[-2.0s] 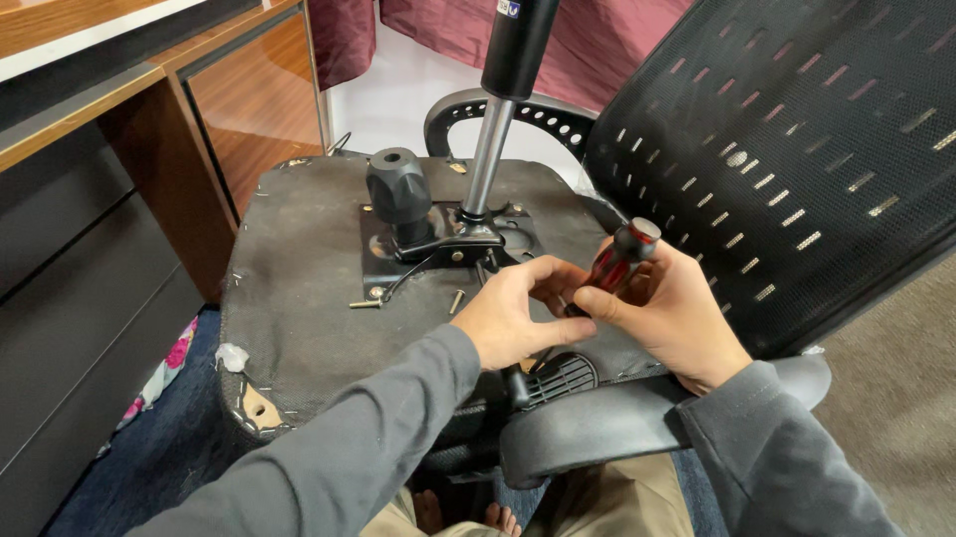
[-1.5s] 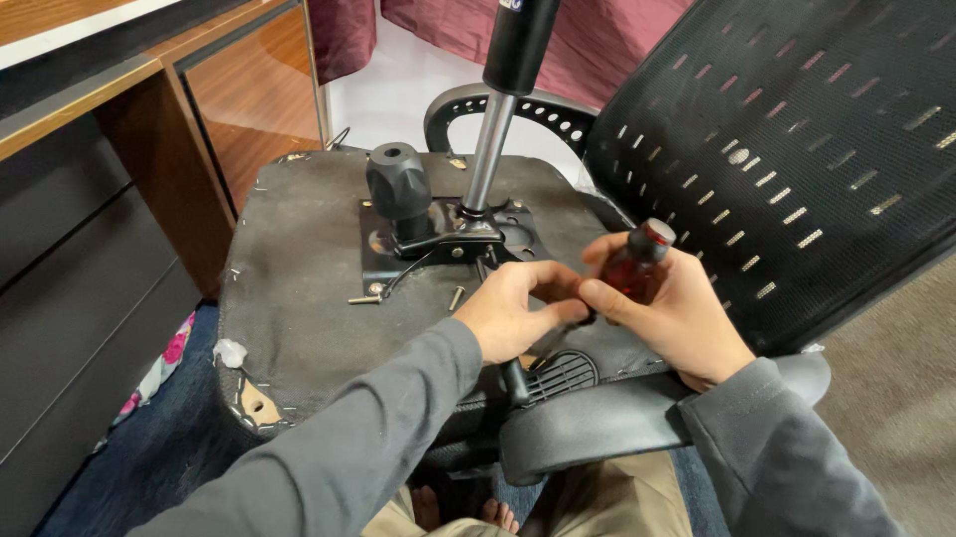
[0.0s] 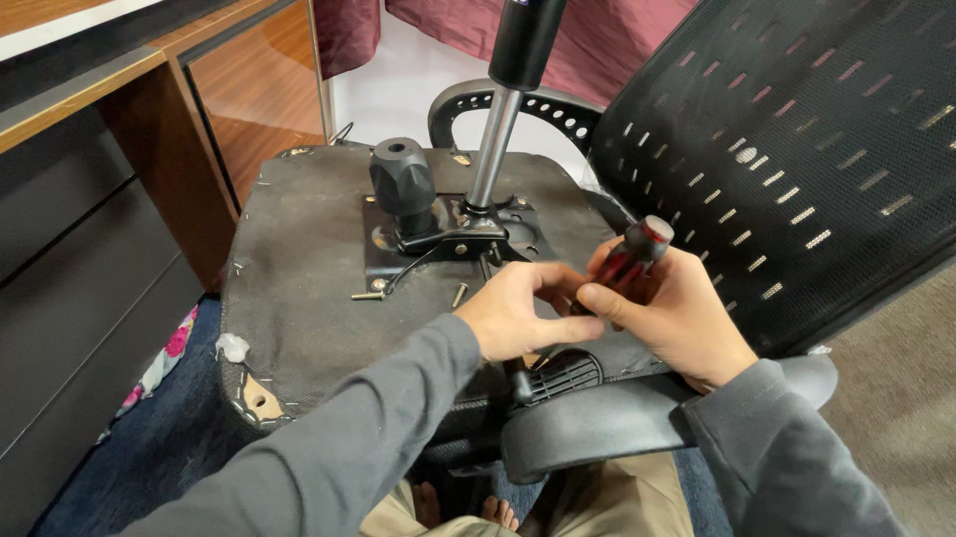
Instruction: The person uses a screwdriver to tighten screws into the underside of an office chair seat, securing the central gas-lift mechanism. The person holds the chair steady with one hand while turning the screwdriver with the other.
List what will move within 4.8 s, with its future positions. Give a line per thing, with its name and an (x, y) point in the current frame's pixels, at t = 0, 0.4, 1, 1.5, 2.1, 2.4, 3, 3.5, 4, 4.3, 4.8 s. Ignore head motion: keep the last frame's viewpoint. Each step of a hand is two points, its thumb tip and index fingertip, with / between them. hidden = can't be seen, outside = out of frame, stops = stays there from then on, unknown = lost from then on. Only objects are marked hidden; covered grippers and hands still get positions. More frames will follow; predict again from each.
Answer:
red and black screwdriver: (614, 277) (616, 275) (602, 269) (609, 274) (600, 267) (611, 271) (602, 261) (600, 265) (607, 272) (606, 269) (602, 264)
right hand: (585, 294)/(586, 267) (591, 285)/(594, 254) stops

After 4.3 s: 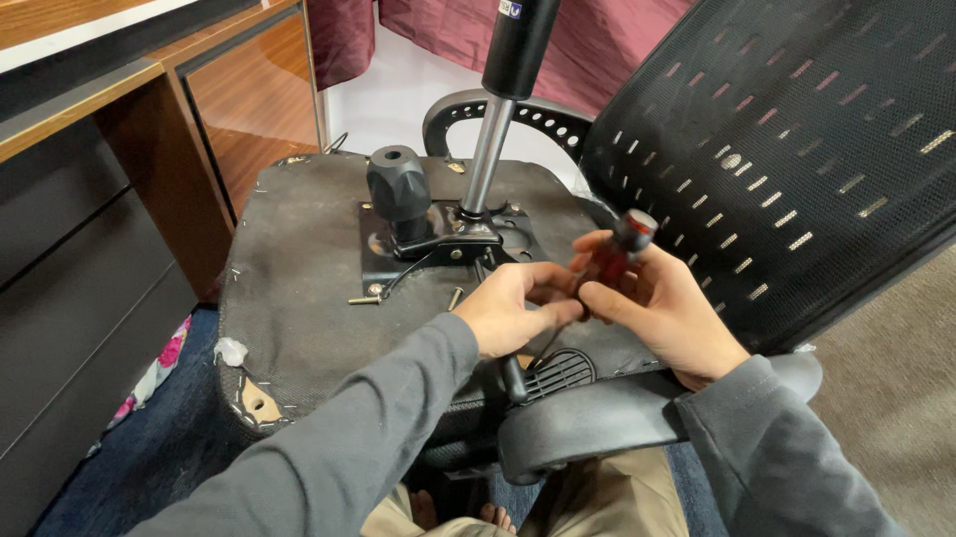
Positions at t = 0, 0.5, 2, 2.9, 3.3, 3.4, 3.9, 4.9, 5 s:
left hand: (579, 314)/(580, 292) (575, 308)/(582, 283) (579, 308)/(584, 292) (573, 296)/(581, 280) (580, 306)/(580, 275) (581, 320)/(576, 270) (580, 325)/(575, 290) (574, 308)/(578, 287) (576, 321)/(573, 291)

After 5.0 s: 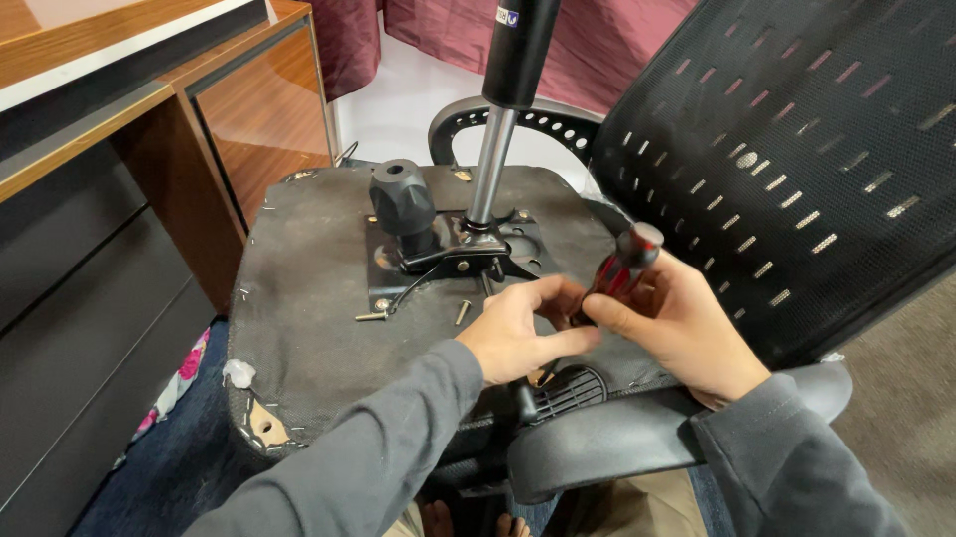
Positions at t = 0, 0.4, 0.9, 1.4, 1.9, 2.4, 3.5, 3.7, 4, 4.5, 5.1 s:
red and black screwdriver: (609, 283) (623, 293) (612, 278) (609, 276) (623, 290) (604, 283) (612, 278) (622, 284) (626, 287) (633, 293) (618, 286)
left hand: (582, 335)/(579, 303) (581, 333)/(580, 289) (594, 331)/(577, 291) (595, 336)/(584, 297) (583, 327)/(581, 276) (581, 314)/(587, 292) (585, 326)/(599, 295) (582, 333)/(592, 305) (586, 329)/(599, 304) (590, 337)/(594, 317) (587, 326)/(594, 299)
right hand: (596, 304)/(591, 268) (592, 308)/(590, 279) (602, 305)/(594, 272) (598, 300)/(592, 265) (597, 312)/(587, 269) (601, 307)/(594, 271) (603, 299)/(599, 267) (594, 301)/(602, 268) (590, 303)/(595, 282) (585, 301)/(610, 280) (598, 307)/(594, 270)

